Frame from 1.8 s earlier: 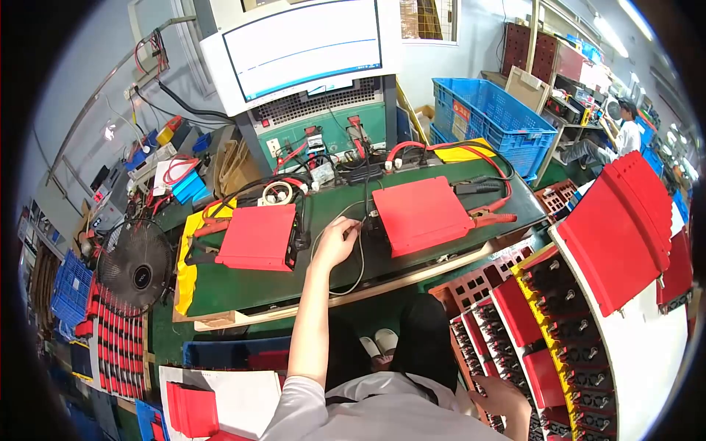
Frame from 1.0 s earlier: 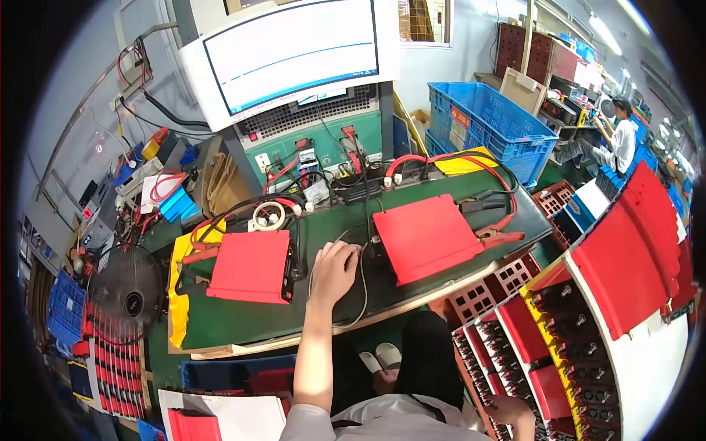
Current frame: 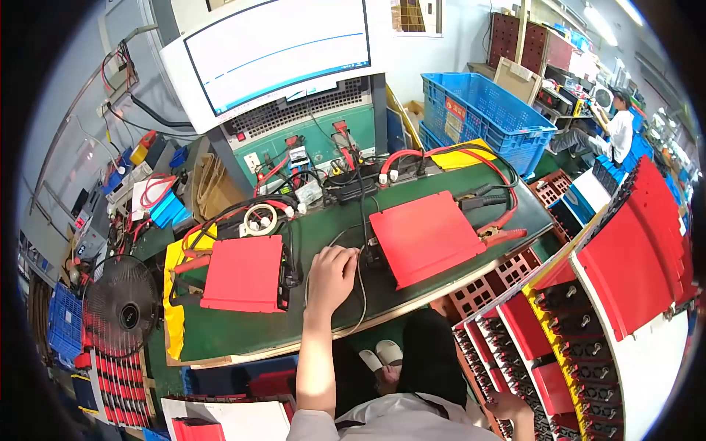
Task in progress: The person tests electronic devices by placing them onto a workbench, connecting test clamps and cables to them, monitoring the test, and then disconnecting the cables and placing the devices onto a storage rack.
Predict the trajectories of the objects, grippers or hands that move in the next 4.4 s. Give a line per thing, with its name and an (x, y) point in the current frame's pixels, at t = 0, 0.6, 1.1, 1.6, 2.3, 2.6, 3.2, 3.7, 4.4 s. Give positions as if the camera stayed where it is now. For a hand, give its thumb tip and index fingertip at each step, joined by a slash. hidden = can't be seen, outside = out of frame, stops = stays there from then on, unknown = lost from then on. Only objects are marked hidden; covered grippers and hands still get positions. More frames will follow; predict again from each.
left hand: (355, 257)/(355, 253) (355, 257)/(355, 254) (354, 257)/(355, 253) (351, 253)/(346, 257) (345, 251)/(337, 263) (346, 250)/(339, 262) (347, 252)/(344, 253) stops

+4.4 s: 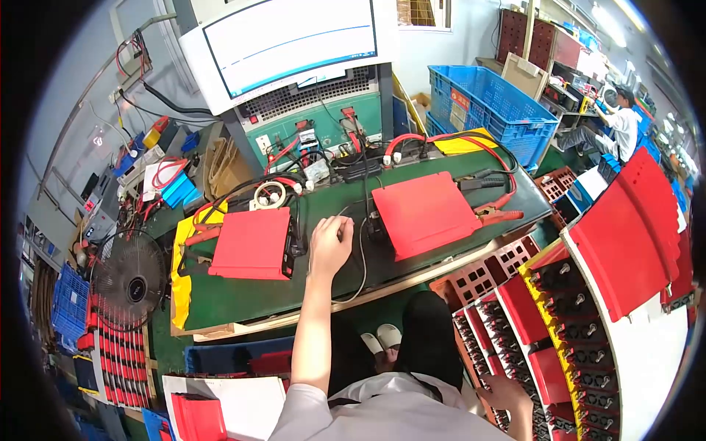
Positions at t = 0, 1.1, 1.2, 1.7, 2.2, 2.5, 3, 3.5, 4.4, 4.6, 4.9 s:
right hand: (478, 392)/(484, 378) (478, 392)/(483, 377) (477, 393)/(483, 377) (477, 392)/(483, 377) (476, 392)/(483, 376) (476, 389)/(479, 378) (458, 311)/(455, 309) (423, 238)/(419, 222) (425, 244)/(424, 226) (425, 241)/(424, 225) (430, 237)/(435, 229)

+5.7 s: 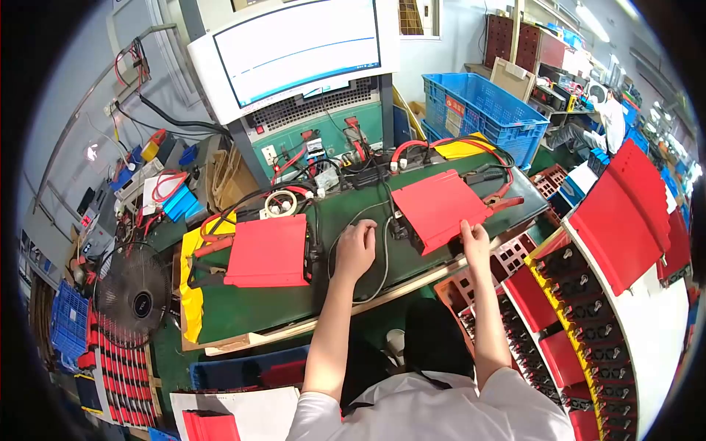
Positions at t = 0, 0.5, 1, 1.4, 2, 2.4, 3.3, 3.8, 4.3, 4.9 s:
thin gray test cable: (385, 278) (385, 278) (385, 278) (385, 278) (385, 278) (385, 278) (385, 278) (385, 278) (385, 278) (361, 258)
left hand: (373, 230)/(373, 228) (373, 230)/(374, 226) (291, 191)/(294, 189) (288, 204)/(285, 210) (287, 205)/(285, 211) (287, 204)/(284, 210) (287, 205)/(285, 211) (287, 205)/(284, 210) (288, 204)/(285, 211) (274, 208)/(275, 205)
right hand: (462, 220)/(467, 237) (459, 256)/(472, 235) (459, 261)/(472, 233) (459, 261)/(472, 233) (464, 256)/(474, 230) (467, 255)/(476, 230) (469, 254)/(474, 230) (472, 254)/(473, 230) (379, 295)/(372, 283) (364, 274)/(363, 258)

